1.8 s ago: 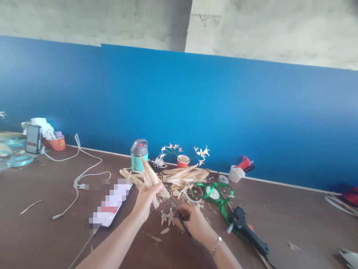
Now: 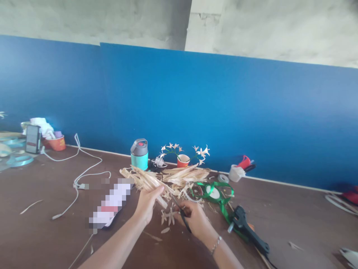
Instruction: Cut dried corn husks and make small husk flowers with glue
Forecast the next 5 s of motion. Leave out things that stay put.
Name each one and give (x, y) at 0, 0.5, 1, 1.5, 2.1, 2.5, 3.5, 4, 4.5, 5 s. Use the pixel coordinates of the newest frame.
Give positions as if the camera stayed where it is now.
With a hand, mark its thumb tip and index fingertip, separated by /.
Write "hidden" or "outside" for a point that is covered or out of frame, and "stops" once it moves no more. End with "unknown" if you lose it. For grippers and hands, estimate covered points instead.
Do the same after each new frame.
fan-shaped dried corn husk: (150, 182) (153, 184) (154, 185) (147, 179) (152, 177) (153, 176) (155, 175) (149, 177) stops
right hand: (172, 217)/(175, 215) (173, 217)/(175, 214) (174, 217)/(176, 215) (175, 221)/(179, 220) stops

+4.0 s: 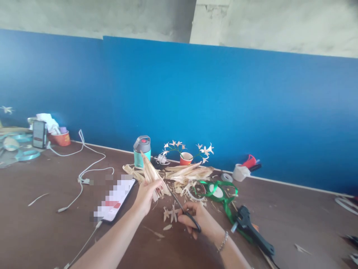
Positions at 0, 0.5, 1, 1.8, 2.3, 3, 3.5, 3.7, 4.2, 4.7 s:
black-handled scissors: (183, 211) (183, 212) (183, 212) (183, 211) (183, 210) (183, 212) (188, 215) (197, 202) (206, 195) (205, 197)
fan-shaped dried corn husk: (152, 174) (151, 175) (151, 177) (153, 178) (156, 183) (158, 184) (152, 179) (153, 173) (156, 179) (156, 178)
left hand: (163, 181)/(162, 182) (162, 180)/(161, 182) (164, 182)/(163, 182) (165, 183)/(163, 182) (169, 188)/(168, 188) (171, 191)/(171, 192) (165, 183)/(164, 183) (162, 182)/(159, 179) (157, 185)/(160, 174) (160, 192)/(167, 191)
right hand: (176, 218)/(180, 218) (176, 219)/(179, 220) (176, 218)/(180, 219) (177, 217)/(180, 217) (175, 216)/(177, 215) (173, 214)/(178, 213) (177, 214)/(183, 206) (189, 201)/(197, 198) (201, 194)/(205, 194) (204, 200)/(208, 196)

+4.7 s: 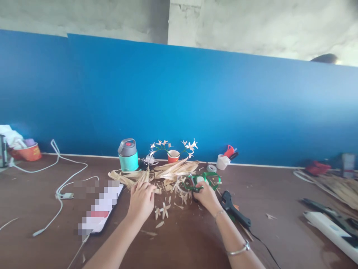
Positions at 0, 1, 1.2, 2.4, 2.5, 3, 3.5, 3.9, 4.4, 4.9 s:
black-handled scissors: (194, 189) (194, 189) (194, 191) (196, 189) (196, 184) (181, 192) (188, 190) (189, 189) (182, 193) (185, 190)
fan-shaped dried corn husk: (145, 179) (154, 176) (160, 181) (147, 177) (148, 176) (157, 183) (162, 184) (163, 186) (153, 197) (154, 190)
left hand: (151, 193)/(157, 190) (152, 191)/(154, 185) (161, 196)/(160, 190) (143, 179)/(152, 178) (147, 182)/(152, 179) (163, 189)/(162, 185) (164, 188)/(165, 190) (167, 192)/(165, 192) (158, 195)/(157, 197) (137, 179)/(165, 179)
right hand: (193, 192)/(196, 188) (194, 192)/(196, 188) (193, 191)/(196, 188) (193, 182)/(196, 188) (193, 180)/(194, 184) (174, 195)/(176, 189) (178, 190)/(183, 185) (180, 189)/(185, 184) (174, 196)/(176, 195) (175, 192)/(181, 188)

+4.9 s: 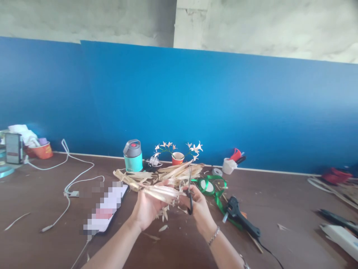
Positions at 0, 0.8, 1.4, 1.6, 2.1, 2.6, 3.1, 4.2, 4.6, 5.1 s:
black-handled scissors: (189, 194) (182, 200) (174, 207) (173, 207) (172, 207) (173, 207) (190, 195) (192, 194) (194, 191) (194, 192)
fan-shaped dried corn husk: (158, 193) (148, 184) (154, 186) (154, 187) (150, 186) (146, 186) (162, 193) (173, 185) stops
left hand: (141, 180)/(169, 181) (154, 181)/(151, 179) (161, 186)/(160, 186) (160, 186)/(159, 185) (158, 186)/(156, 183) (155, 184)/(152, 182) (172, 198)/(170, 196) (167, 199)/(171, 186) (167, 195)/(171, 193) (172, 194)/(172, 198)
right hand: (180, 196)/(185, 191) (177, 199)/(177, 202) (166, 211)/(168, 210) (166, 212)/(168, 212) (163, 209)/(168, 213) (163, 211)/(168, 213) (179, 198)/(184, 189) (180, 196)/(186, 191) (183, 193)/(187, 190) (183, 193)/(187, 190)

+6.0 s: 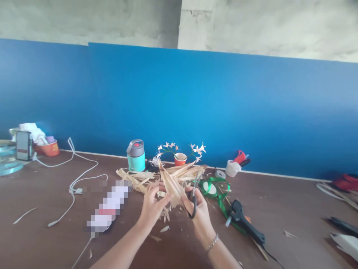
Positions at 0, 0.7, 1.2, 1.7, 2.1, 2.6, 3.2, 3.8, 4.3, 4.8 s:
black-handled scissors: (193, 196) (200, 192) (207, 194) (179, 214) (186, 201) (188, 199) (175, 211) (175, 210) (185, 203) (188, 200)
fan-shaped dried corn husk: (172, 187) (179, 185) (191, 178) (166, 186) (165, 192) (163, 190) (154, 185) (155, 185) (163, 191) (164, 191)
left hand: (171, 194)/(168, 193) (169, 190)/(171, 195) (179, 205)/(180, 195) (172, 192)/(175, 192) (174, 195)/(172, 192) (174, 194)/(174, 194) (164, 186)/(163, 193) (165, 187)/(164, 193) (173, 197)/(173, 197) (174, 196)/(175, 196)
right hand: (182, 197)/(187, 193) (190, 192)/(194, 188) (199, 187)/(204, 185) (180, 215)/(175, 205) (176, 203)/(182, 195) (177, 202)/(182, 195) (168, 215)/(167, 213) (166, 217)/(170, 213) (173, 207)/(178, 197) (176, 203)/(182, 196)

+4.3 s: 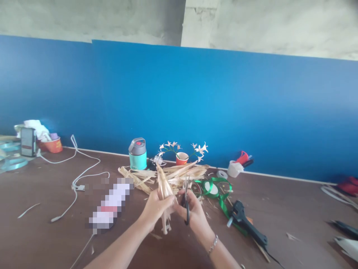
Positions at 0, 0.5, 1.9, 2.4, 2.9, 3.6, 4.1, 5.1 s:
black-handled scissors: (186, 203) (190, 199) (176, 210) (177, 208) (178, 209) (178, 209) (179, 210) (180, 212)
fan-shaped dried corn husk: (164, 190) (165, 190) (155, 186) (156, 185) (157, 184) stops
left hand: (174, 196)/(174, 196) (176, 195)/(176, 195) (165, 185)/(164, 191) (165, 184)/(165, 190) (163, 182)/(164, 191) (163, 179)/(166, 185) (164, 181)/(166, 188) (165, 183)/(167, 190)
right hand: (174, 206)/(180, 197) (178, 203)/(183, 195) (168, 215)/(170, 214) (169, 212)/(170, 213) (169, 213)/(171, 213) (170, 215)/(171, 215) (172, 216)/(172, 217) (175, 221)/(175, 221)

